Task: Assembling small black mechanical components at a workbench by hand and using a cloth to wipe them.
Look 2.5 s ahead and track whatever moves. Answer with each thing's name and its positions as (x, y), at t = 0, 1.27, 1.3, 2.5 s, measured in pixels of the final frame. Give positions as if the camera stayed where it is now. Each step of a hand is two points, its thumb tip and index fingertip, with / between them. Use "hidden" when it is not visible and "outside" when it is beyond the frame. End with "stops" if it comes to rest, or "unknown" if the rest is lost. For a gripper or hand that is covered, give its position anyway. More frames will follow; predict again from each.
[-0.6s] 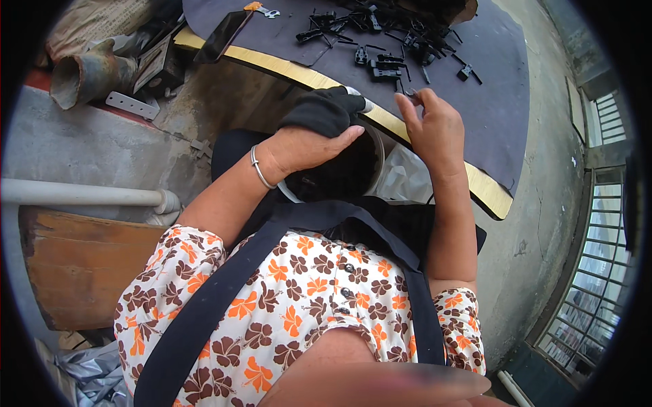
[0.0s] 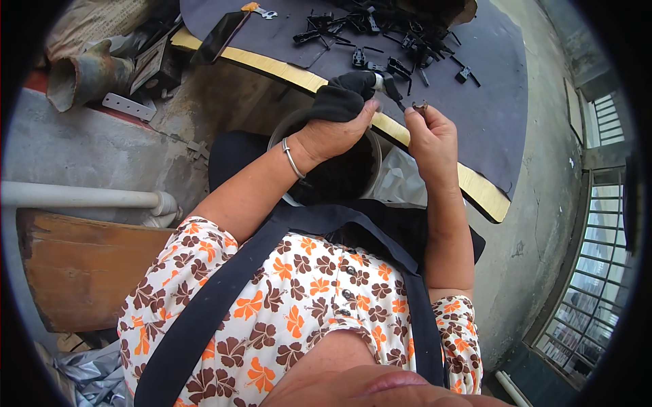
small black mechanical component: (394, 93) hidden hidden (403, 119)
black and white wiping cloth: (344, 97) (356, 114) stops
left hand: (377, 100)/(377, 86) (379, 126)/(395, 103) (378, 127)/(395, 104) (376, 128)/(389, 111)
right hand: (408, 108)/(407, 122) (385, 118)/(388, 134) (384, 118)/(386, 134) (394, 116)/(400, 121)

